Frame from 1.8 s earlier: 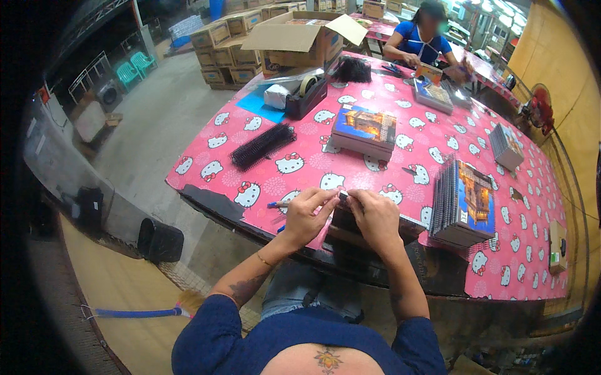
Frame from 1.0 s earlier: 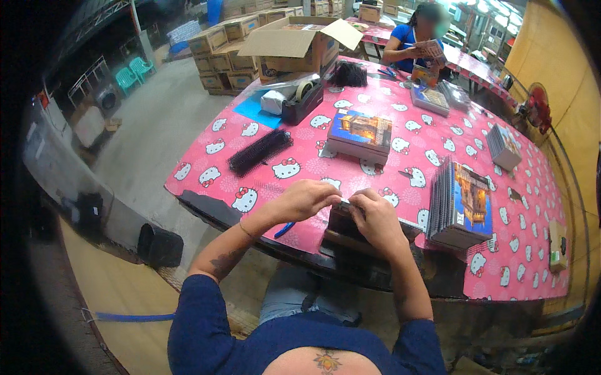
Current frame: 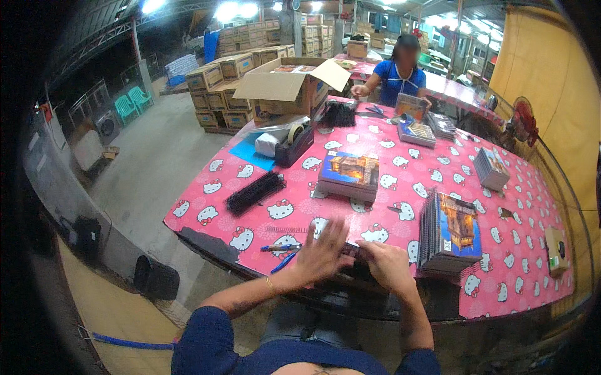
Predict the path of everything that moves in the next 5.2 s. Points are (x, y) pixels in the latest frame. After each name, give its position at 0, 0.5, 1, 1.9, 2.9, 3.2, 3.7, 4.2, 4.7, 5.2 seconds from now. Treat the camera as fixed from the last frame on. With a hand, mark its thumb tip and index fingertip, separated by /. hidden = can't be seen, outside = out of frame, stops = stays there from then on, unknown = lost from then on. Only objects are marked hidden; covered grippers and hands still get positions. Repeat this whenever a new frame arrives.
spiral notebook with tower cover: (364, 258) (368, 257) (369, 260) (350, 256) (344, 248) (345, 248) (352, 244) (457, 225) stops
spiral notebook with tower cover: (349, 170) (349, 170) (349, 170) (349, 170) (349, 170) (349, 170) (349, 170) (349, 170) (352, 170) (394, 235)
black spiral coil: (308, 232) (325, 233) (348, 245) (352, 245) (348, 241) (347, 241) (354, 234) (434, 220) stops
left hand: (351, 265)/(343, 228) (353, 271)/(349, 235) (360, 262)/(357, 227) (354, 288)/(362, 254) (370, 283)/(374, 248) (371, 258)/(373, 251) (350, 238)/(363, 231) (436, 232)/(447, 231) (344, 185)/(350, 177) (388, 214)/(396, 206)
right hand: (365, 253)/(360, 244) (361, 255)/(359, 241) (381, 268)/(392, 247) (368, 267)/(365, 256) (373, 265)/(373, 251) (385, 258)/(383, 254) (418, 254)/(425, 243) (468, 261)/(478, 243) (497, 288)/(503, 280) (393, 259)/(405, 245)

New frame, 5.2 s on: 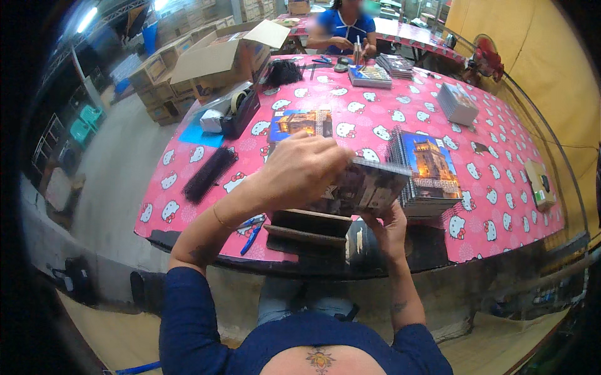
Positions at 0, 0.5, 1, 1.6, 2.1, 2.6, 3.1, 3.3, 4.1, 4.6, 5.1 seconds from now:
spiral notebook with tower cover: (355, 187) (309, 215) (324, 224) (315, 223) (316, 217) (321, 218) (320, 219) (320, 218) (323, 218) (323, 215) (317, 220)
black spiral coil: hidden hidden hidden (251, 187) (246, 208) (252, 201) (251, 204) (251, 204) (253, 202) (255, 199) (265, 209)
left hand: (341, 166)/(349, 155) (312, 206)/(313, 187) (228, 173)/(221, 166) (263, 187)/(266, 181) (276, 209)/(275, 201) (277, 204)/(276, 196) (279, 207)/(277, 196) (285, 210)/(283, 193) (287, 207)/(285, 193) (297, 206)/(293, 185) (313, 243)/(295, 209)
right hand: (363, 212)/(373, 195) (332, 221)/(345, 191) (346, 223)/(355, 204) (299, 215)/(297, 199) (294, 206)/(295, 200) (293, 207)/(295, 202) (293, 208)/(293, 201) (294, 208)/(294, 202) (298, 207)/(297, 201) (309, 204)/(311, 201) (325, 215)/(322, 206)

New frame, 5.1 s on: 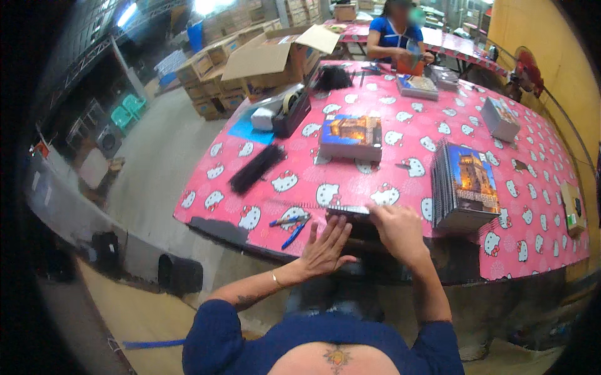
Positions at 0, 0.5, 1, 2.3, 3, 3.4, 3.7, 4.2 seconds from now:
spiral notebook with tower cover: (368, 220) (372, 217) (369, 223) (348, 213) (350, 213) (359, 216) (375, 240) (367, 224)
dark slotted book stand: (366, 249) (366, 249) (366, 249) (366, 249) (366, 249) (358, 244) (366, 245) (368, 237)
blue-handled pliers: (294, 226) (294, 226) (294, 226) (294, 226) (294, 226) (294, 226) (294, 226) (321, 239)
black spiral coil: (315, 206) (329, 200) (355, 209) (349, 204) (351, 205) (360, 207) (376, 234) (369, 211)
left hand: (356, 245)/(345, 209) (362, 240)/(358, 202) (365, 261)/(367, 227) (374, 250)/(377, 211) (381, 220)/(384, 207) (367, 221)/(359, 199) (339, 227)/(342, 217) (307, 231)/(319, 226)
right hand: (373, 218)/(371, 209) (373, 215)/(371, 205) (390, 219)/(398, 190) (374, 222)/(370, 212) (383, 226)/(382, 210) (390, 237)/(392, 222) (352, 267)/(346, 254) (340, 211)/(343, 201)

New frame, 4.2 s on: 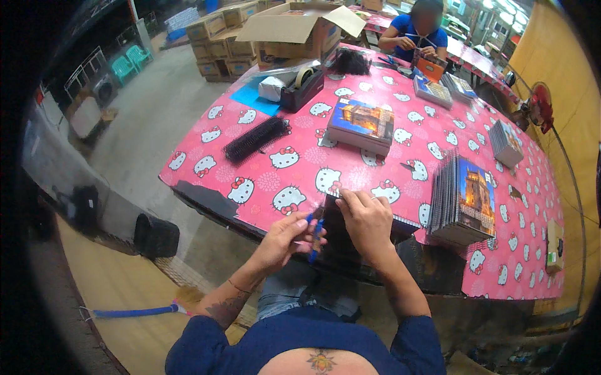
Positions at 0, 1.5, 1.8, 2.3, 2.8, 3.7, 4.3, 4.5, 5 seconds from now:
spiral notebook with tower cover: (370, 222) (479, 198) (478, 194) stops
spiral notebook with tower cover: (362, 119) (362, 119) (363, 118) (365, 118) (364, 115) (421, 215) (374, 227) stops
dark slotted book stand: (357, 246) (357, 246) (357, 246) (357, 246) (359, 231) (363, 247) stops
blue-handled pliers: (315, 228) (282, 203) stops
black spiral coil: (373, 208) (457, 188) stops
left hand: (300, 217)/(312, 213) (351, 137)/(355, 124) (347, 132)/(354, 124) (350, 131)/(352, 125) (350, 115)/(353, 111) (411, 211)/(429, 199) (322, 193)/(325, 175) (277, 144)/(274, 132) (278, 146)/(275, 139)
right hand: (339, 202)/(344, 192) (448, 206)/(469, 192) (453, 204)/(466, 194) (468, 208)/(469, 204) (383, 221)/(388, 208) (418, 230)/(427, 215) (392, 233)/(407, 218) (407, 234)/(428, 213) (347, 213)/(354, 198)

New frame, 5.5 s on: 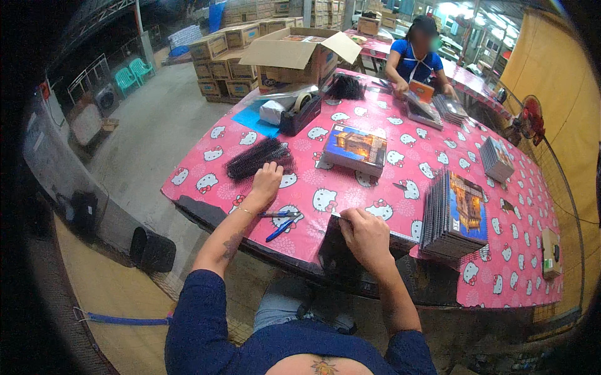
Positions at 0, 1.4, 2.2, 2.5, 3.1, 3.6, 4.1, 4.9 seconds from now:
black spiral coil: (258, 174) (301, 207) (305, 198) (306, 203) (317, 209) (328, 210) (329, 212) (361, 227)
left hand: (281, 176)/(279, 168) (324, 219)/(323, 208) (344, 228)/(341, 204) (342, 237)/(332, 198) (352, 259)/(351, 220) (356, 263)/(360, 226) (363, 250)/(367, 213) (376, 271)/(386, 236)
right hand: (342, 222)/(345, 217) (338, 224)/(341, 217) (351, 224)/(350, 217) (352, 223)/(352, 215) (365, 233)/(363, 223) (378, 242)/(391, 211) (379, 242)/(389, 225) (382, 252)/(378, 244)

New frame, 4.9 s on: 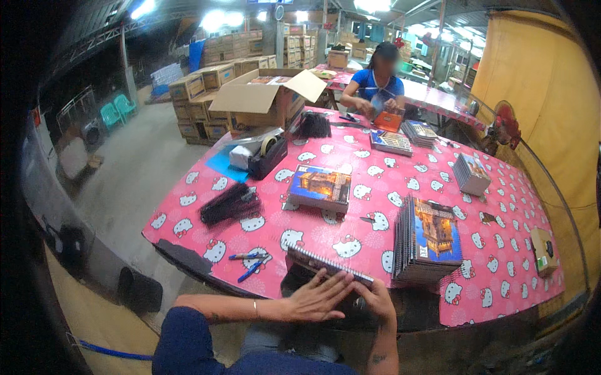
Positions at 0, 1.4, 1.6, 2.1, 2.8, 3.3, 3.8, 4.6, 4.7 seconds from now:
spiral notebook with tower cover: (330, 275) (327, 264) (323, 263) (322, 265) (441, 215) (443, 231) (443, 230) (438, 230) (438, 230)
unbound notebook with tower cover: (320, 185) (320, 185) (320, 185) (320, 185) (320, 185) (320, 185) (320, 185) (329, 181) (341, 202)
blue-handled pliers: (252, 262) (264, 263) (276, 273) (266, 263) (263, 251) stops
black spiral coil: (330, 263) (329, 254) (325, 254) (324, 254) (407, 210) (421, 229) (420, 228) (415, 227) (415, 227)
left hand: (349, 304)/(355, 271) (266, 261)/(273, 256) (272, 265)/(288, 272) (274, 269)/(278, 257) (415, 204)/(412, 186) (440, 207)/(435, 189) (433, 202)/(427, 195) (318, 191)/(327, 183) (329, 193)/(340, 183)
right hand: (354, 286)/(350, 278) (305, 254)/(308, 242) (304, 253)/(305, 243) (317, 258)/(321, 241) (463, 259)/(462, 253) (456, 263)/(462, 254) (428, 248)/(431, 243) (347, 272)/(362, 252) (364, 261)/(386, 242)

